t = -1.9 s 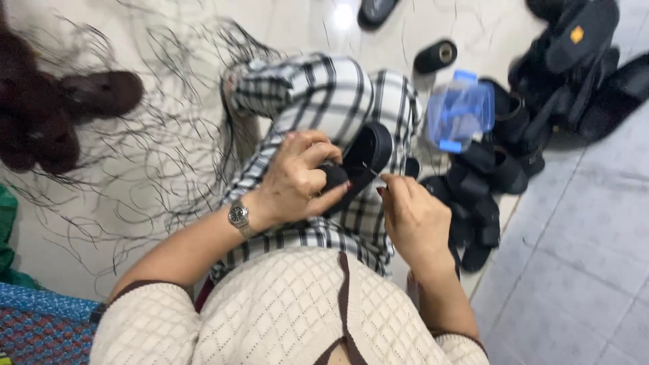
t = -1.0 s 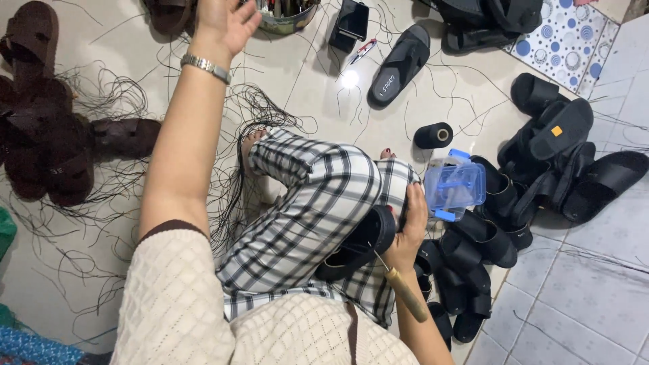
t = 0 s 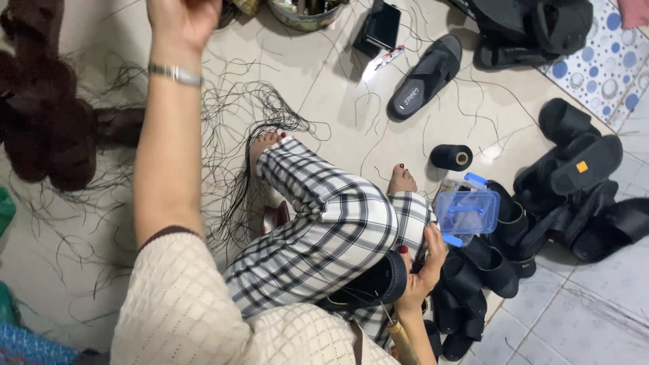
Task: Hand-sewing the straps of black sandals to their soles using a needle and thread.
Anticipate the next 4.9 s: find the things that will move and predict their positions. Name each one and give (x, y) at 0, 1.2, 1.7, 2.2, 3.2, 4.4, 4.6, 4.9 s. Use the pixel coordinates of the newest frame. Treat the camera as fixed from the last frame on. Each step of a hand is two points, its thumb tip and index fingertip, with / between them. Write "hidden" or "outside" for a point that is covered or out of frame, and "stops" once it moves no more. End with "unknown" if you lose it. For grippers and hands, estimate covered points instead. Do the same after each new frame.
black slide sandal: (371, 285) (359, 290) (363, 296) (365, 302) (366, 294) (373, 273) (374, 269) (381, 275)
black sandal with stitched strap: hidden (258, 78) (258, 86) (249, 110) (276, 123) hidden hidden hidden
right hand: (402, 249)/(426, 229) (398, 241)/(423, 226) (399, 244)/(426, 229) (401, 253)/(427, 237) (398, 249)/(425, 233) (401, 234)/(427, 219) stops

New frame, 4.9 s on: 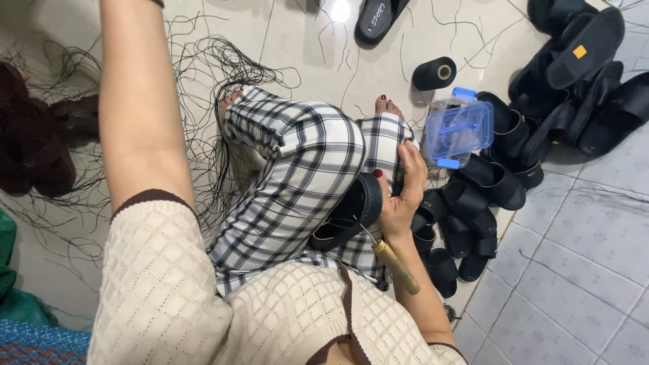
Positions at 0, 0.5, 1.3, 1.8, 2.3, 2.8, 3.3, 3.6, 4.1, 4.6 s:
black slide sandal: (351, 212) (352, 222) (349, 226) (350, 224) stops
black cross-strap sandal: hidden hidden (164, 60) (203, 77) (216, 65) (198, 51) (194, 62) (195, 68) (204, 67) (211, 72)
right hand: (376, 169)/(400, 145) (383, 184)/(406, 161) (382, 189)/(402, 166) (383, 188)/(404, 164) (383, 187)/(405, 163) (379, 183)/(404, 163) (371, 149)/(376, 123) (307, 80)/(257, 36) (268, 138)/(213, 126) (297, 87)/(224, 60)

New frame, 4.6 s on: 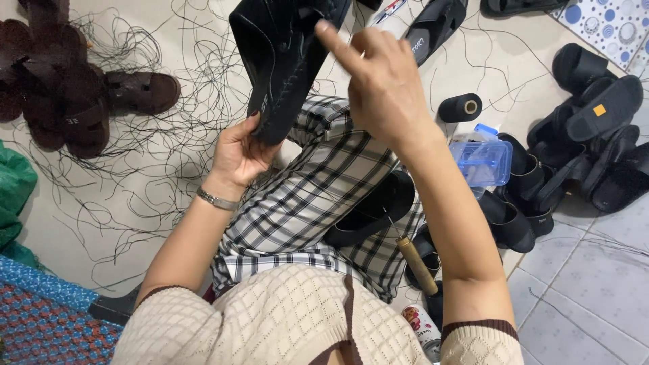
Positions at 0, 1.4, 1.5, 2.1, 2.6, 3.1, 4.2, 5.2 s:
wooden-handled sewing awl: (414, 262) (414, 262) (414, 262) (412, 231) (451, 251) stops
black SPORT slide sandal: hidden hidden hidden hidden hidden hidden (371, 19) (315, 86)
right hand: (364, 69)/(320, 28) (441, 140)/(439, 127) (441, 144)/(441, 129) (412, 244)/(412, 224) (476, 229)/(452, 208) (465, 122)/(463, 115) (446, 92)/(454, 43) (372, 113)/(371, 62)

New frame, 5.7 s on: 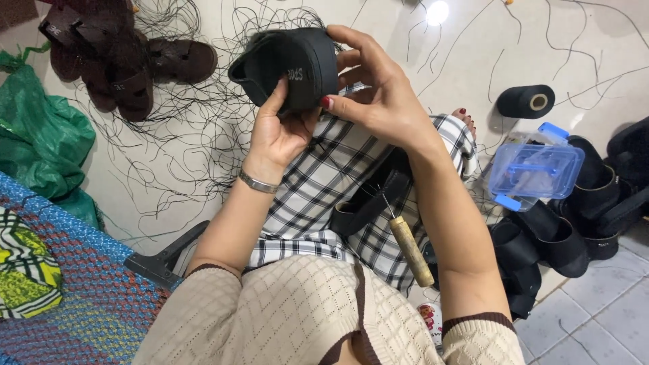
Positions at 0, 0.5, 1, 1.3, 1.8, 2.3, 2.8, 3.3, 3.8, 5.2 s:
black SPORT slide sandal: (286, 69) (232, 57) (301, 32) (505, 68) hidden hidden hidden hidden hidden hidden
left hand: (281, 80)/(299, 78) (262, 95)/(255, 77) (317, 85)/(310, 47) (399, 136)/(404, 103) (408, 140)/(412, 115) (404, 136)/(399, 118) (404, 140)/(399, 123) (398, 140)/(393, 127) (402, 145)/(400, 126) (367, 218)/(339, 216)
right hand: (327, 107)/(330, 33) (333, 131)/(319, 77) (384, 85)/(396, 24) (501, 115)/(513, 112) (529, 83)/(544, 73) (481, 159)/(476, 152) (460, 195)/(471, 175) (516, 356)/(528, 360) outside (405, 238)/(408, 233)

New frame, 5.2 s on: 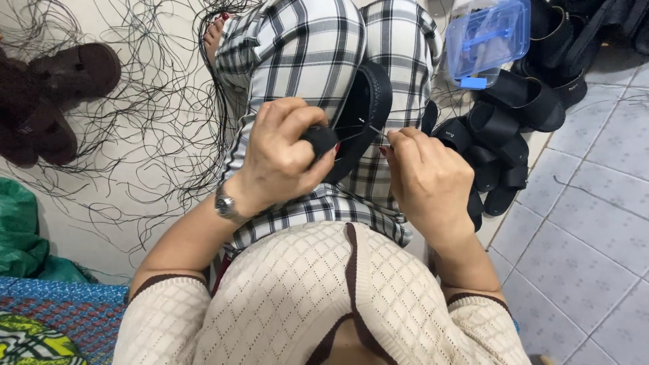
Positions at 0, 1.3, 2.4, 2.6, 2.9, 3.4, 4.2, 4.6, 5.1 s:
black slide sandal: (360, 117) (358, 125) (355, 126) (355, 126) (348, 115) (366, 85) (369, 89) (361, 89) (361, 89)
wooden-handled sewing awl: (393, 142) (415, 175) (611, 185) (630, 166) (385, 117) (402, 144) (412, 143) (411, 140) (408, 135)
black sewing thread: (350, 132) (368, 155) (564, 184) hidden hidden hidden (372, 122) (339, 189) (295, 89)
left hand: (341, 140)/(312, 153) (350, 150)/(353, 118) (97, 83)/(73, 86) (234, 147)/(230, 144) (335, 181)/(334, 178) (341, 126)/(326, 137) (357, 104)/(331, 127) (334, 127)/(319, 119) (285, 113)/(230, 113)
right hand: (389, 143)/(390, 134) (377, 183)/(384, 175) outside/(647, 189) (621, 139)/(632, 133) (374, 91)/(377, 55) (370, 138)/(375, 133) (381, 126)/(381, 137) (372, 240)/(341, 234) (403, 139)/(381, 116)

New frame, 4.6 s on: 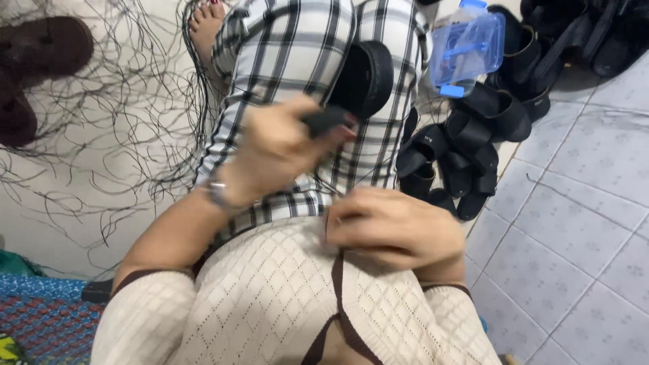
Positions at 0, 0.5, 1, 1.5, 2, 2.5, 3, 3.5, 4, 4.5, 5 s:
black slide sandal: (363, 83) (363, 83) (364, 92) (365, 90) (360, 91) (364, 93) (364, 93) (364, 99) (364, 105) (353, 95) (359, 97)
wooden-handled sewing awl: (401, 143) (399, 138) (397, 140) (390, 128) (376, 127) (376, 129) (379, 134) (402, 165) (408, 172) (581, 207) (400, 153)
black sewing thread: (331, 186) (289, 84) hidden hidden hidden (349, 122) (359, 128) (365, 136) (370, 153) (343, 112) (360, 133)
left hand: (327, 125)/(313, 116) (278, 107)/(219, 103) (347, 120)/(342, 92) (345, 123)/(346, 82) (342, 128)/(349, 75) (336, 121)/(309, 133) (341, 140)/(347, 127) (349, 128)/(345, 116) (339, 138)/(323, 136) outside/(23, 21) (348, 125)/(316, 128)
right hand: (365, 237)/(332, 231) (393, 142)/(375, 117) (392, 155)/(374, 115) (391, 143)/(376, 118) (375, 136)/(370, 119) (378, 135)/(379, 124) (380, 141)/(377, 126) (373, 161)/(377, 156) (401, 176)/(387, 173) (634, 210)/(624, 216) (368, 136)/(373, 140)

